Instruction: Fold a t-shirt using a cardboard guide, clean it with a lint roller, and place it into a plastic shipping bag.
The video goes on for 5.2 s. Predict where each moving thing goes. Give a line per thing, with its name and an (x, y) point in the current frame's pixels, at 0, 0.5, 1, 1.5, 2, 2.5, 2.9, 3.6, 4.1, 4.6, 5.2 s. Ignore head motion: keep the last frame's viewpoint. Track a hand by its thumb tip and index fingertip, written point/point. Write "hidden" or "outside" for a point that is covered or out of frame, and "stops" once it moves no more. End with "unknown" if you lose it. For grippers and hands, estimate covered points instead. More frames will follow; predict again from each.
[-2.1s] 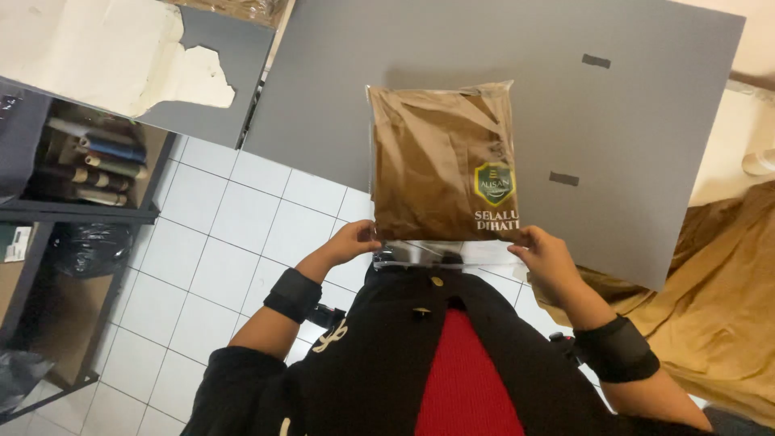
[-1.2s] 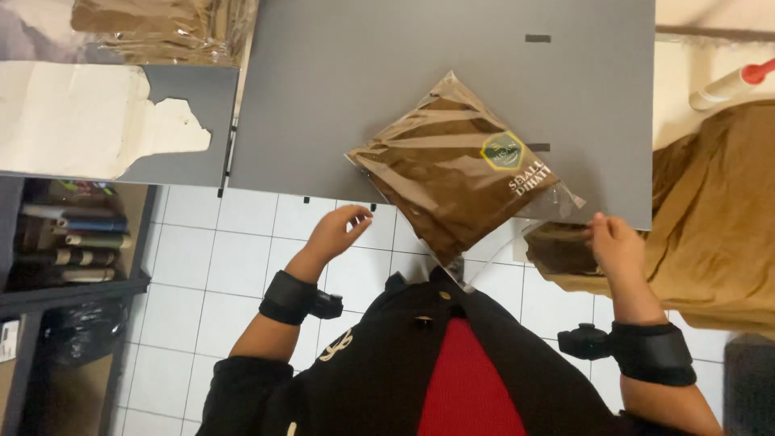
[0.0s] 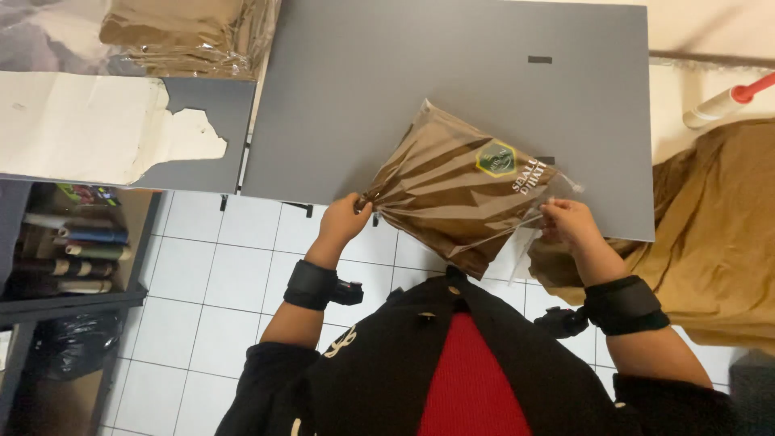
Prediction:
brown t-shirt in clear plastic bag: (458, 190) (464, 165) (463, 181) (481, 194) (485, 190) (487, 188) (490, 181) (491, 181) (498, 178) (497, 176) (481, 171)
left hand: (370, 204)/(362, 206) (378, 195)/(367, 200) (365, 218)/(355, 217) (401, 127)/(394, 123) (405, 118)/(396, 118) (452, 136)/(451, 122) (458, 125)/(452, 119) (439, 132)/(433, 123) (431, 128)/(427, 110) (406, 166)/(399, 157) (400, 152)/(389, 153)
right hand: (544, 203)/(541, 204) (561, 112)/(563, 109) (569, 165)/(557, 161) (558, 146)/(557, 148) (557, 144)/(561, 148) (555, 129)/(562, 136) (559, 134)/(564, 128) (548, 228)/(534, 227) (604, 223)/(571, 236) (602, 186)/(611, 185) (530, 228)/(536, 212)

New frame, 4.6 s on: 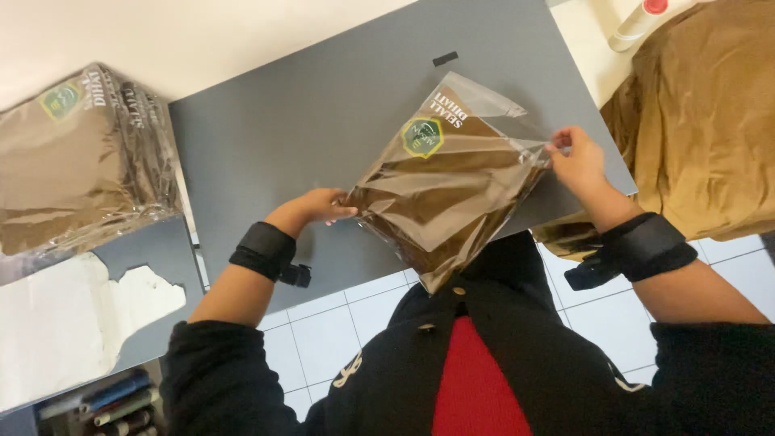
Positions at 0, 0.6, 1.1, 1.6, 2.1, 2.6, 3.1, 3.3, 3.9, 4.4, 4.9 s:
brown t-shirt in clear plastic bag: (446, 182) (426, 187) (424, 188) (427, 189) (435, 181) (434, 185) (441, 184) (447, 189) (444, 197) (436, 151) (397, 207)
left hand: (358, 213)/(349, 204) (346, 203)/(338, 206) (369, 253)/(350, 212) (391, 286)/(391, 249) (400, 292)/(398, 247) (401, 297)/(402, 248) (383, 269)/(390, 242) (362, 197)/(370, 177) (469, 110)/(450, 112) (346, 99)/(356, 101) (271, 227)/(262, 233)
right hand: (548, 146)/(556, 139) (496, 222)/(494, 205) (518, 206)/(529, 200) (512, 209)/(512, 190) (521, 180)/(521, 163) (563, 176)/(576, 184) (536, 208)/(538, 229) (533, 213)/(533, 230) (536, 202)/(537, 202) (535, 91)/(537, 68) (519, 95)/(511, 50)

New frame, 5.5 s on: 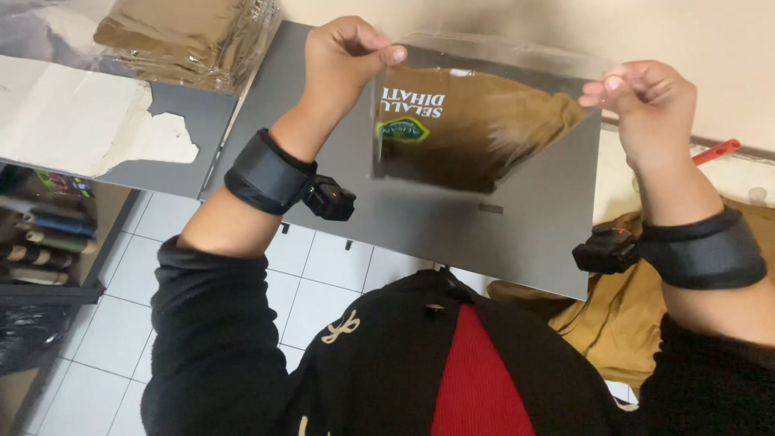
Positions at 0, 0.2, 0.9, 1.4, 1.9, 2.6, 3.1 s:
brown t-shirt in clear plastic bag: (466, 124) (471, 116) (441, 180) (444, 180) (445, 176) (452, 182) (475, 189)
left hand: (399, 52)/(381, 53) (383, 143)/(357, 137) (366, 243)/(369, 240) (372, 229)/(374, 230) (376, 209)/(376, 213) (389, 224)/(376, 204) (425, 218)/(411, 207)
right hand: (604, 86)/(602, 83) (590, 166)/(583, 170) (492, 277)/(483, 267) (496, 252)/(494, 257) (498, 245)/(499, 252) (496, 265)/(482, 254) (459, 263)/(466, 235)

